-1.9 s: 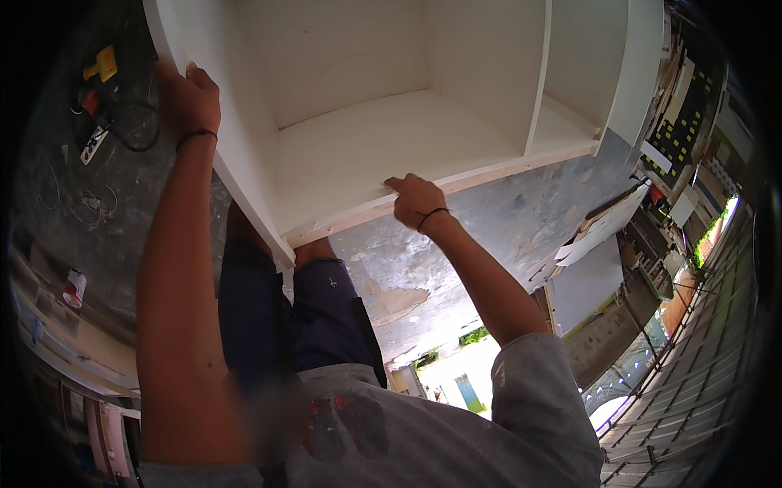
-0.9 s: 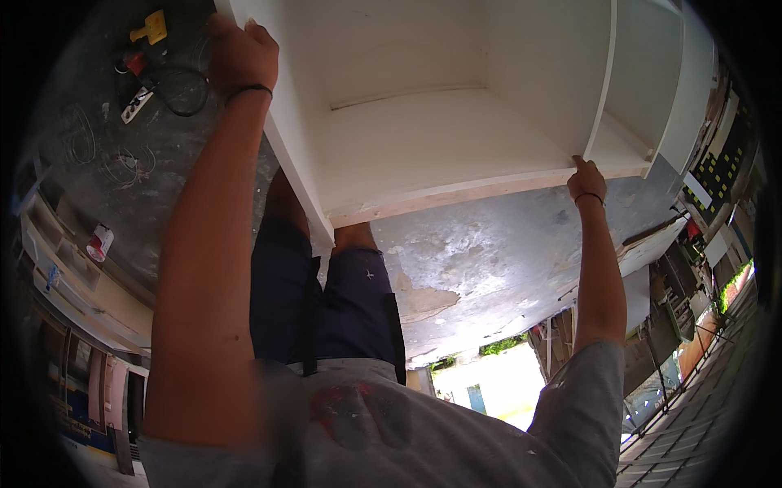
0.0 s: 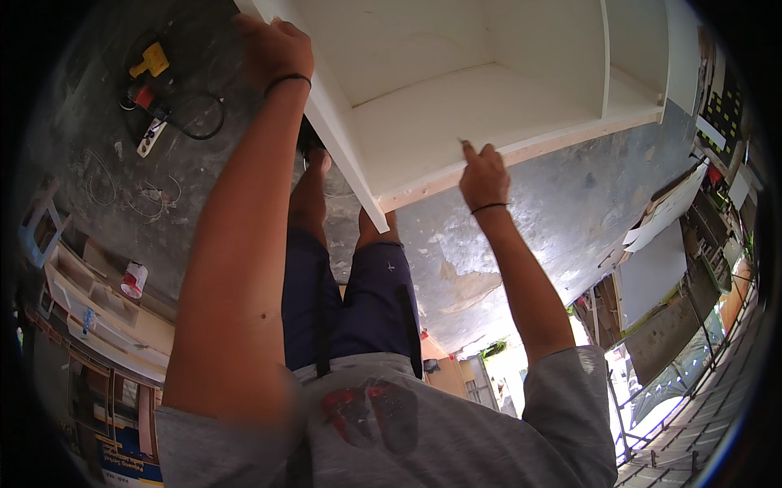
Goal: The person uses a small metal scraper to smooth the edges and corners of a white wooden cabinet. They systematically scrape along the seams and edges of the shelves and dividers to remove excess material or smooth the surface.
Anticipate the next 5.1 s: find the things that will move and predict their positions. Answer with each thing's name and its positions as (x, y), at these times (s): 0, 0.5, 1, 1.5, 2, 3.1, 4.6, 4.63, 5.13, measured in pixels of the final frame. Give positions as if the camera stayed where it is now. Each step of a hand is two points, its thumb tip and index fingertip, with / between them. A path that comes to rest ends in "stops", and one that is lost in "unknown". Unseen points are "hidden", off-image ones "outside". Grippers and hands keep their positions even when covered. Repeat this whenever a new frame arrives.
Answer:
small metal scraper: (464, 146) (477, 191) (468, 233) (587, 119) (533, 122) (469, 147) (450, 142) (482, 131) (497, 127)
left hand: (281, 21)/(253, 26) (383, 80)/(364, 36) (491, 149)/(496, 138) (450, 157)/(453, 154) (424, 174)/(422, 168) (392, 199)/(390, 190) (357, 182)/(345, 163) (341, 155)/(322, 136) (282, 8)/(264, 38)
right hand: (471, 164)/(464, 145) (464, 204)/(473, 191) (460, 236)/(465, 227) (588, 135)/(587, 120) (536, 139)/(535, 122) (477, 161)/(473, 149) (465, 156)/(462, 152) (490, 146)/(488, 143) (497, 145)/(494, 142)

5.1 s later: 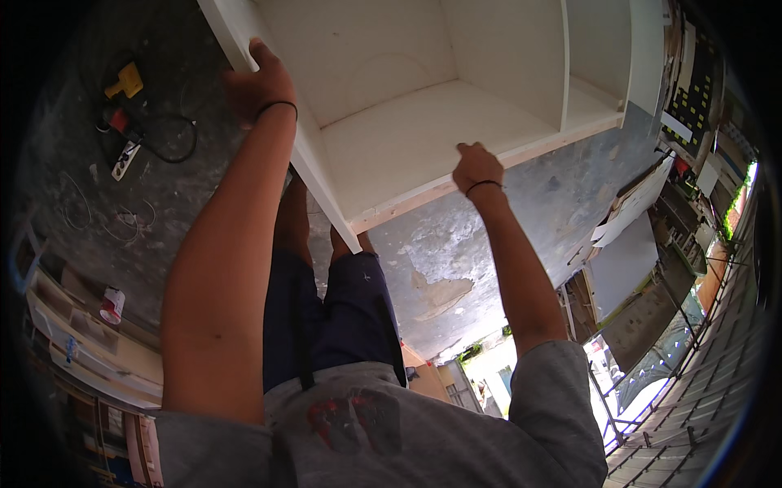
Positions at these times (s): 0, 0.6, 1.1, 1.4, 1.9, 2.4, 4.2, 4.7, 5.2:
small metal scraper: (459, 148) (510, 146) (482, 152) (378, 190) (357, 209) (418, 185) (556, 139) (380, 191) (349, 217)
left hand: (260, 42)/(241, 70) (254, 44)/(245, 80) (252, 49)/(244, 83) (247, 53)/(241, 85) (246, 50)/(239, 82) (243, 50)/(228, 81) (243, 54)/(218, 84) (241, 50)/(221, 82) (243, 52)/(224, 80)
right hand: (459, 165)/(457, 162) (501, 160)/(498, 150) (473, 165)/(471, 161) (394, 200)/(389, 190) (373, 219)/(366, 204) (431, 218)/(419, 209) (544, 153)/(539, 135) (405, 204)/(394, 184) (377, 219)/(363, 201)

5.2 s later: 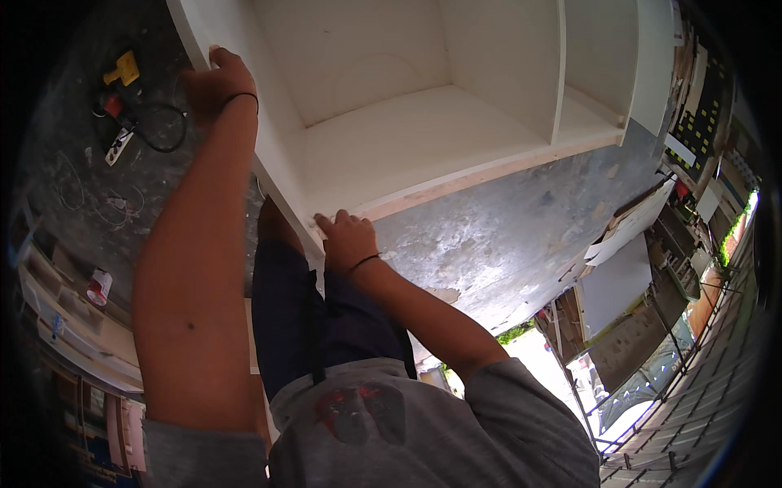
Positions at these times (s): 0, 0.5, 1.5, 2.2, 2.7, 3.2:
small metal scraper: (318, 220) (327, 209) (328, 215) (318, 224) (323, 220) (345, 213)
left hand: (219, 47)/(202, 74) (224, 47)/(210, 73) (233, 47)/(224, 69) (228, 42)/(209, 61) (226, 43)/(213, 57) (225, 43)/(206, 58)
right hand: (347, 224)/(334, 205) (349, 225)/(340, 207) (347, 233)/(343, 209) (332, 239)/(326, 218) (334, 236)/(330, 214) (354, 231)/(350, 210)

